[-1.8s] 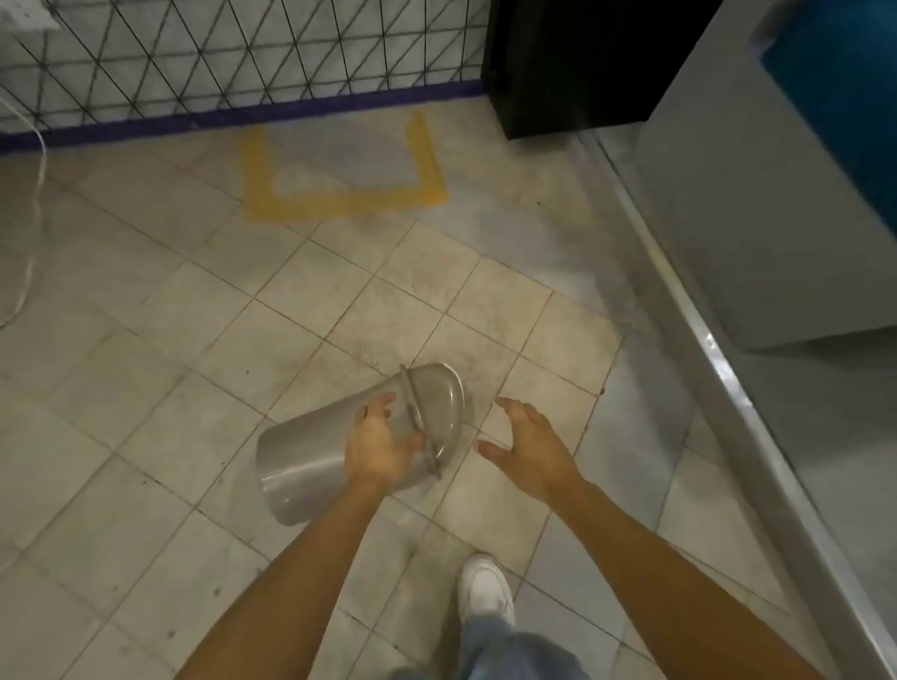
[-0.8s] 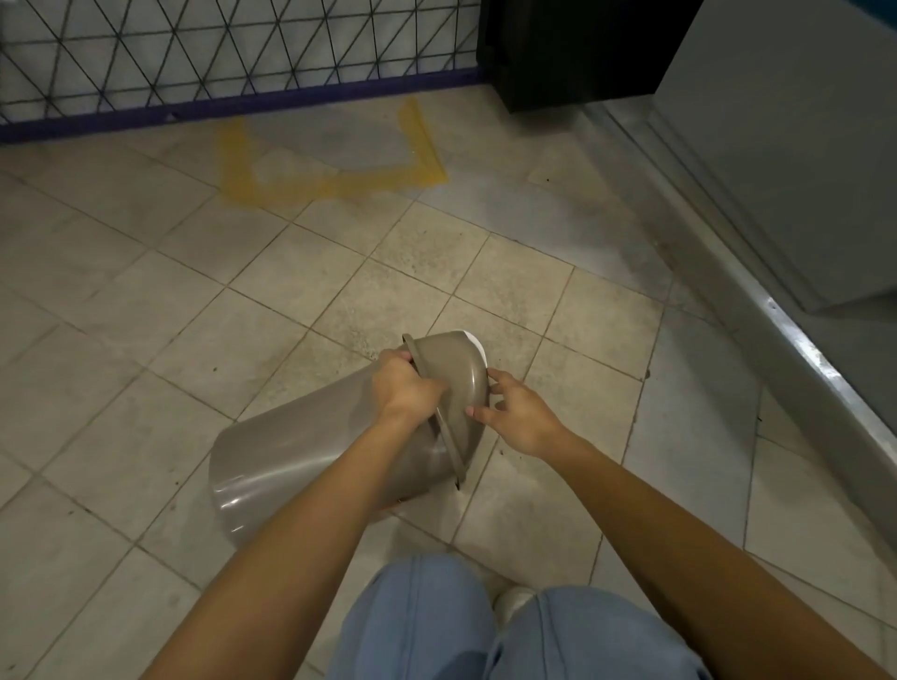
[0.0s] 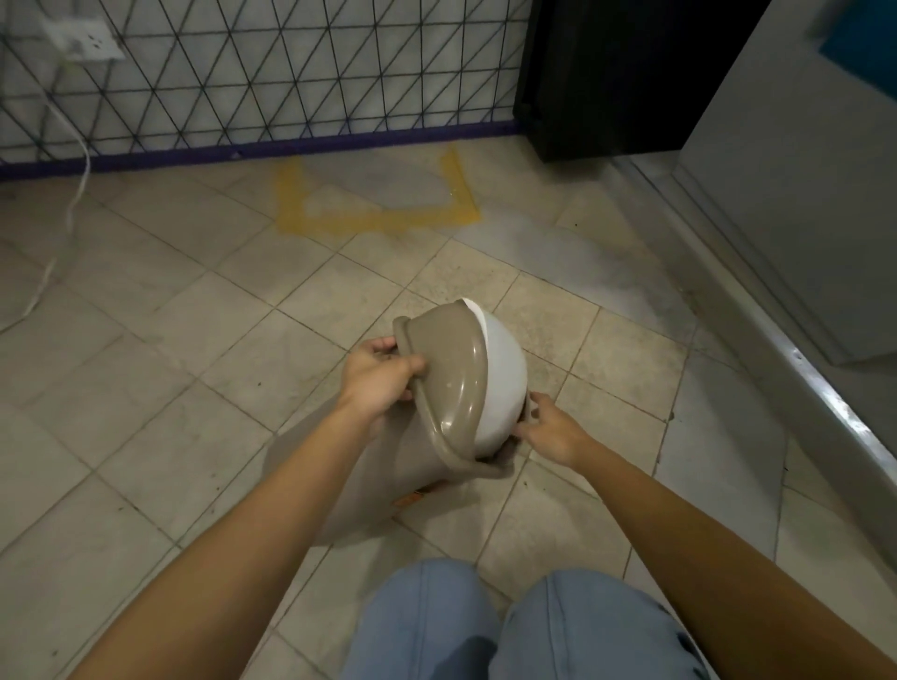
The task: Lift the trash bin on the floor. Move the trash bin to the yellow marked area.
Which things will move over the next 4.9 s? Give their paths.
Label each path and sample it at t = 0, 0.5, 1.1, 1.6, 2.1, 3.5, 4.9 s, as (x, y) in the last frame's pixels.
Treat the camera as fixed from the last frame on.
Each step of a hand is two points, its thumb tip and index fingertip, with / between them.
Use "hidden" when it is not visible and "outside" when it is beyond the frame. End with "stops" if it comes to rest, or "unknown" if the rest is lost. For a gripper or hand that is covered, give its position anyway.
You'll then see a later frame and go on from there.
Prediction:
beige trash bin with white swing lid: (404, 421) (416, 406) (433, 389) (431, 391) (428, 394) (414, 343) (407, 235)
left hand: (425, 365)/(403, 338) (382, 356)/(375, 332) (351, 372)/(355, 350) (343, 381)/(341, 358) (345, 403)/(330, 347) (391, 408)/(329, 314) (387, 278)/(341, 212)
right hand: (502, 422)/(524, 391) (497, 431)/(500, 421) (492, 410)/(517, 379) (482, 435)/(514, 385) (474, 462)/(503, 335) (450, 401)/(489, 284) (437, 275)/(465, 183)

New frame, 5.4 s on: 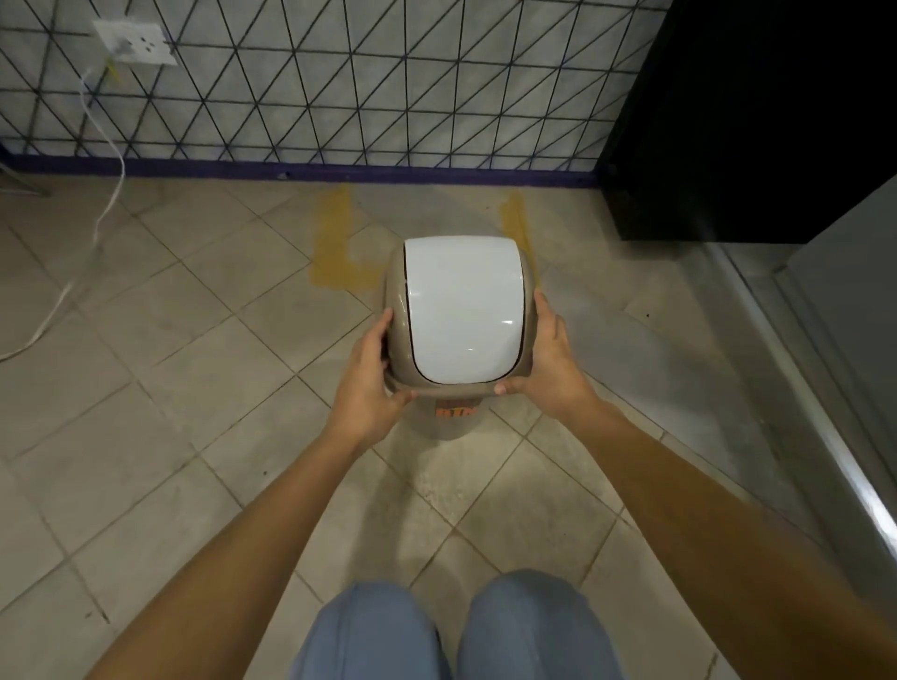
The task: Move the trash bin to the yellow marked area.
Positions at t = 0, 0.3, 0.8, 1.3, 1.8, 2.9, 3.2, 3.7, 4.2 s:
beige trash bin with white swing lid: (458, 334) (454, 303) (453, 280) (448, 256) (438, 219) (442, 170) (442, 155) (435, 120) (434, 103)
left hand: (424, 387)/(386, 309) (420, 353)/(384, 280) (421, 323)/(369, 278) (416, 301)/(374, 260) (409, 256)/(371, 221) (421, 207)/(387, 151) (418, 192)/(388, 134) (412, 157)/(384, 100) (412, 133)/(386, 83)
right hand: (491, 394)/(540, 289) (483, 358)/(534, 262) (477, 330)/(516, 271) (473, 299)/(512, 249) (460, 257)/(496, 216) (464, 214)/(496, 138) (464, 198)/(491, 125) (456, 161)/(483, 97) (455, 140)/(480, 79)

